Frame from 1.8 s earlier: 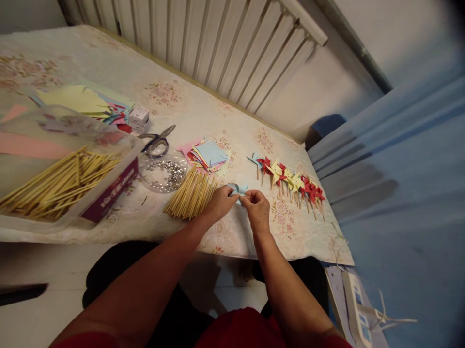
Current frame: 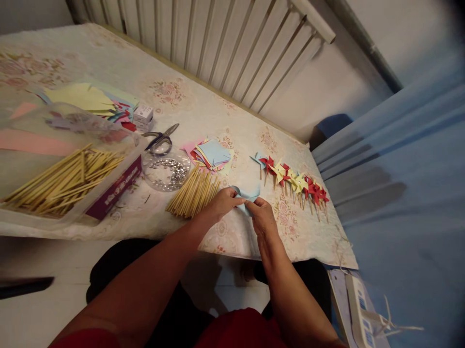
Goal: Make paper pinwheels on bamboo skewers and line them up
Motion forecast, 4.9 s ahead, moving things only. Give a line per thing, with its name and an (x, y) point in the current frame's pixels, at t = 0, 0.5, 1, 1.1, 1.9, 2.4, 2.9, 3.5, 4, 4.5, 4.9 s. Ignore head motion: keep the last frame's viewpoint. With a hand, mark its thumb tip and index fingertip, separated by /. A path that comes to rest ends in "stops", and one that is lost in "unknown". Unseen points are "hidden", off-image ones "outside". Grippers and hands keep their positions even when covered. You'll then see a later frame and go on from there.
light blue paper pinwheel: (245, 200) (248, 202) (256, 251) (252, 254) (233, 257) (231, 264) (229, 260) stops
bamboo skewer: hidden hidden hidden hidden hidden hidden (267, 225) (310, 270) stops
left hand: (247, 201)/(245, 199) (247, 203)/(248, 197) (252, 251)/(253, 245) (247, 254)/(247, 248) (235, 261)/(234, 250) (234, 267)/(234, 255) (231, 265)/(230, 254) (231, 262)/(230, 253) stops
right hand: (245, 200)/(243, 199) (256, 198)/(251, 202) (232, 216)/(229, 212) (225, 216)/(219, 208) (221, 212)/(217, 210) (238, 227)/(233, 227) (269, 233)/(267, 234) (315, 267)/(304, 249) (316, 265)/(302, 247) (317, 265)/(301, 247) (313, 263)/(301, 247)

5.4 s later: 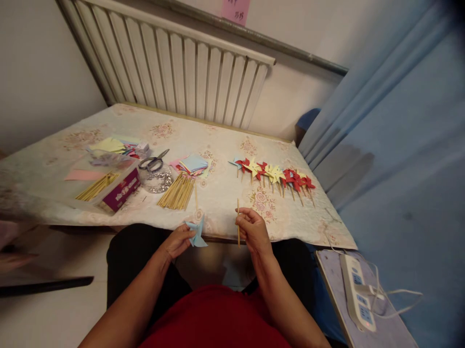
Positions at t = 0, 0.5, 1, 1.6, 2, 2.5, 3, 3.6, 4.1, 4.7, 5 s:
light blue paper pinwheel: (197, 233) (197, 233) (205, 221) (216, 213) stops
bamboo skewer: (238, 223) (239, 224) (236, 223) (229, 220) (226, 221) stops
left hand: (197, 233)/(200, 230) (197, 234)/(199, 231) (205, 221)/(203, 220) (220, 212)/(217, 212) stops
right hand: (237, 218)/(238, 211) (236, 218)/(239, 213) (234, 218)/(235, 211) (226, 222)/(227, 215) (224, 224)/(226, 218) (222, 224)/(224, 219) stops

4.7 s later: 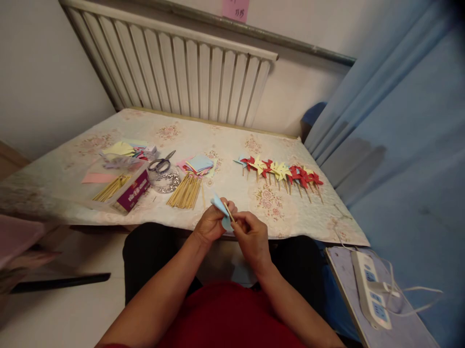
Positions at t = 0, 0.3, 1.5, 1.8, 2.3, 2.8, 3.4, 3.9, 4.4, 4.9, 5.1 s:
light blue paper pinwheel: (223, 212) (222, 211) (223, 211) (223, 212) (222, 212) (228, 208) (225, 201) (228, 201) (230, 198) stops
left hand: (229, 210)/(222, 210) (228, 209)/(222, 211) (229, 210)/(221, 211) (228, 210)/(222, 210) (229, 210)/(221, 211) (229, 206)/(227, 204) (228, 199)/(221, 203) (231, 199)/(225, 202) (223, 199)/(224, 202) (225, 204)/(222, 208) (227, 204)/(223, 209)
right hand: (232, 223)/(230, 220) (230, 221)/(231, 218) (235, 223)/(229, 218) (235, 222)/(228, 218) (234, 223)/(227, 220) (232, 223)/(231, 222) (234, 228)/(235, 230) (237, 229)/(237, 232) (237, 227)/(238, 229) stops

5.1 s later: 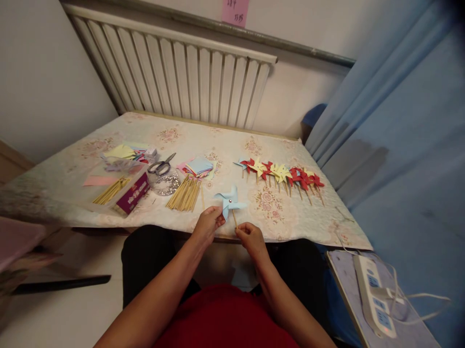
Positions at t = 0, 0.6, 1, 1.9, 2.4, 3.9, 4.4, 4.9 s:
light blue paper pinwheel: (230, 201) (232, 201) (231, 201) (228, 202) (227, 201) (253, 195) stops
bamboo skewer: (235, 219) (236, 220) (236, 220) (233, 222) (231, 222) (255, 212) stops
left hand: (225, 207)/(222, 212) (230, 209)/(228, 214) (235, 218)/(231, 217) (231, 218)/(227, 221) (231, 218)/(228, 221) (228, 214)/(227, 216) (229, 209)/(227, 212) (229, 209)/(227, 211)
right hand: (236, 230)/(236, 231) (236, 229)/(236, 231) (236, 229)/(237, 231) (234, 231)/(235, 233) (232, 231)/(233, 232) (256, 219)/(254, 220) stops

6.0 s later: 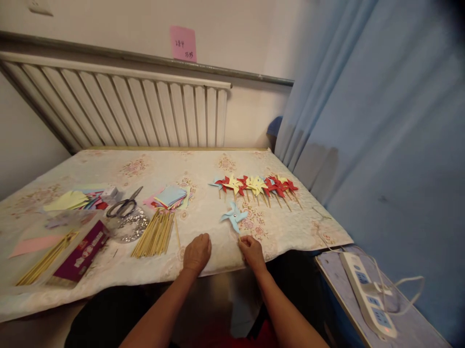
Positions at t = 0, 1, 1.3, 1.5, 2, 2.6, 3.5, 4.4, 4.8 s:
light blue paper pinwheel: (235, 216) (234, 215) (234, 216) (235, 215) (234, 214) (234, 215) (246, 199) (244, 185) (244, 186)
bamboo skewer: (239, 234) (239, 233) (239, 233) (240, 234) (240, 233) (239, 233) (249, 215) (247, 197) (247, 197)
right hand: (240, 242)/(239, 243) (241, 242)/(240, 242) (241, 242)/(240, 242) (241, 242)/(240, 242) (241, 242)/(240, 242) (241, 242)/(240, 242) (250, 222)/(248, 224) (250, 203)/(248, 204) (248, 203)/(247, 204)

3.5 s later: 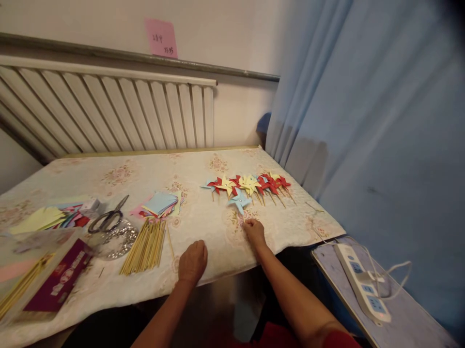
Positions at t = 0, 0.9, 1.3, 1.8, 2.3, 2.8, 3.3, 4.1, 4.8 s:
light blue paper pinwheel: (240, 200) (237, 186) stops
bamboo skewer: (244, 217) (241, 197) (241, 198) (242, 195) (241, 196) (241, 200) stops
right hand: (246, 224)/(244, 226) (244, 204)/(242, 205) (242, 204)/(242, 205) (243, 203)/(241, 203) (243, 203)/(241, 202) (243, 204)/(242, 203) (246, 212)/(242, 213) (225, 241)/(222, 242) (222, 243)/(220, 242)

